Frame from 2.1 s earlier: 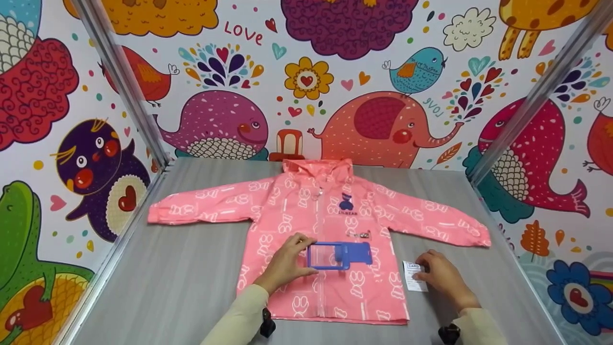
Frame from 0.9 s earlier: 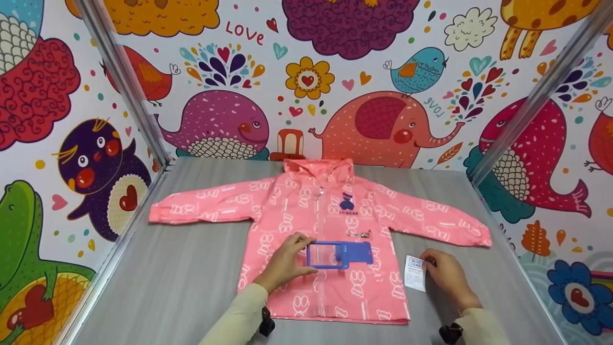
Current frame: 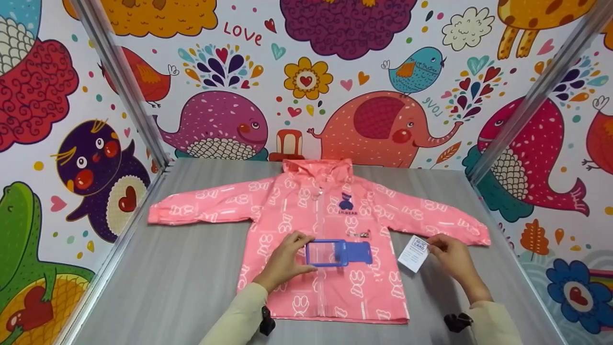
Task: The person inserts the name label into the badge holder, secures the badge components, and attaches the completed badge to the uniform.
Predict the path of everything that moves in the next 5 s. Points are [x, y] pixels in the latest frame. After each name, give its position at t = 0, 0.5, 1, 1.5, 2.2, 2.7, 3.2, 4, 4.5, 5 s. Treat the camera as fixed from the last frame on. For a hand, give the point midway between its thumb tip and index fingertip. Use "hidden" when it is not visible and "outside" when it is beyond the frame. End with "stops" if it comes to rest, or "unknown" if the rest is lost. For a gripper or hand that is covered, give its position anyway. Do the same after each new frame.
white name label: [414, 254] [393, 242] [371, 241] [354, 243] [348, 243] [347, 243] [343, 244] [339, 245] [334, 246] [331, 246]
right hand: [428, 248] [410, 244] [387, 236] [371, 239] [366, 241] [363, 243] [358, 245] [354, 245] [349, 246] [344, 248]

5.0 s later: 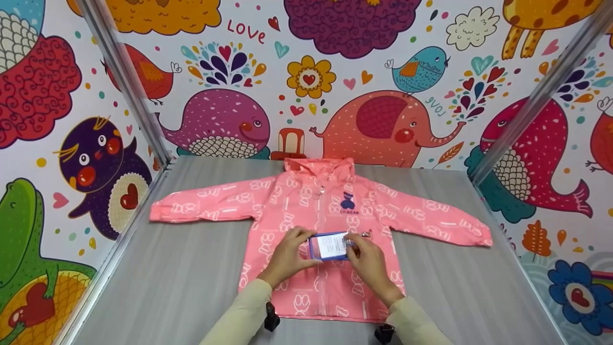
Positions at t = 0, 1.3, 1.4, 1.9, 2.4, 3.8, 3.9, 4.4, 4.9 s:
white name label: [332, 245] [327, 247] [327, 247] [327, 246] [323, 245] [318, 247] stops
right hand: [346, 247] [337, 249] [337, 249] [345, 243] [356, 238] [366, 255] stops

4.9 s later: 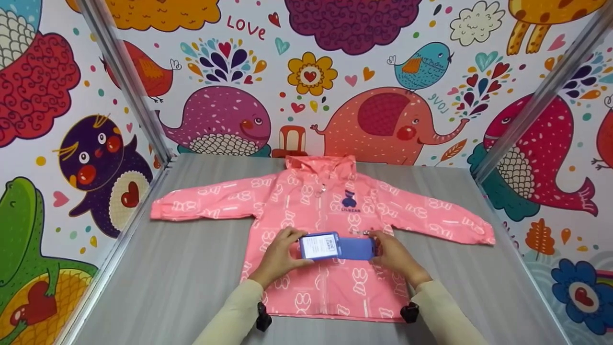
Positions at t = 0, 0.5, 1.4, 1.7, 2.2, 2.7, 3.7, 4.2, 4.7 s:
blue badge back cover: [356, 248] [357, 249] [361, 237] [359, 236] [355, 237] stops

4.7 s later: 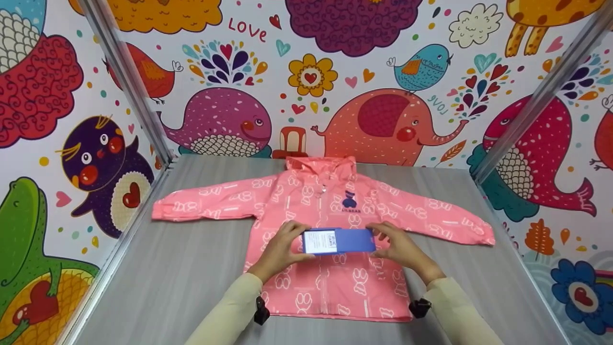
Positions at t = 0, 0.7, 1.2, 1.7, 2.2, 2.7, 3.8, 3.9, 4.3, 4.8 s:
blue badge back cover: [355, 241] [350, 241] [345, 243] [340, 245] [338, 245] [337, 245] stops
right hand: [367, 245] [363, 245] [357, 247] [353, 250] stops

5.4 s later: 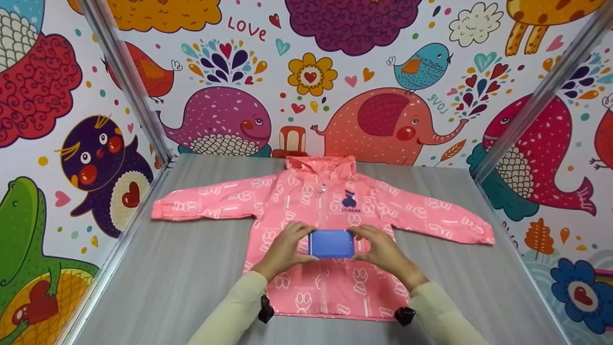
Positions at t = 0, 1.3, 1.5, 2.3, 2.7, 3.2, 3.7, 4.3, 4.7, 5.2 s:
blue badge holder frame: [329, 243] [330, 243] [332, 243] [335, 243] [336, 243] [336, 242] [337, 240] [337, 240] [337, 240] [342, 242]
left hand: [318, 249] [317, 250] [319, 250] [322, 252] [323, 250] [329, 248] [335, 244] [336, 244] [340, 246] [340, 251]
right hand: [348, 248] [348, 247] [349, 246] [350, 245] [350, 245] [347, 242] [344, 240] [345, 239] [348, 233] [352, 236]

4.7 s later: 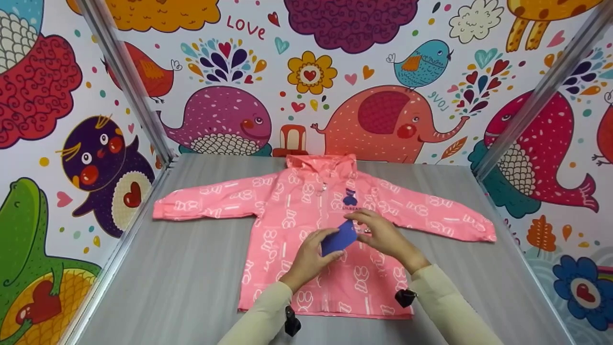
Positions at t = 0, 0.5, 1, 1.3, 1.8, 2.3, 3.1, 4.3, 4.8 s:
metal badge clip: hidden hidden hidden hidden hidden [366, 230] [366, 232] [360, 211] [354, 208]
left hand: [341, 244] [341, 249] [328, 247] [328, 251] [325, 253] [323, 252] [323, 253] [327, 255] [328, 255]
right hand: [348, 232] [353, 234] [354, 233] [354, 233] [353, 233] [368, 225] [368, 236] [363, 206] [355, 205]

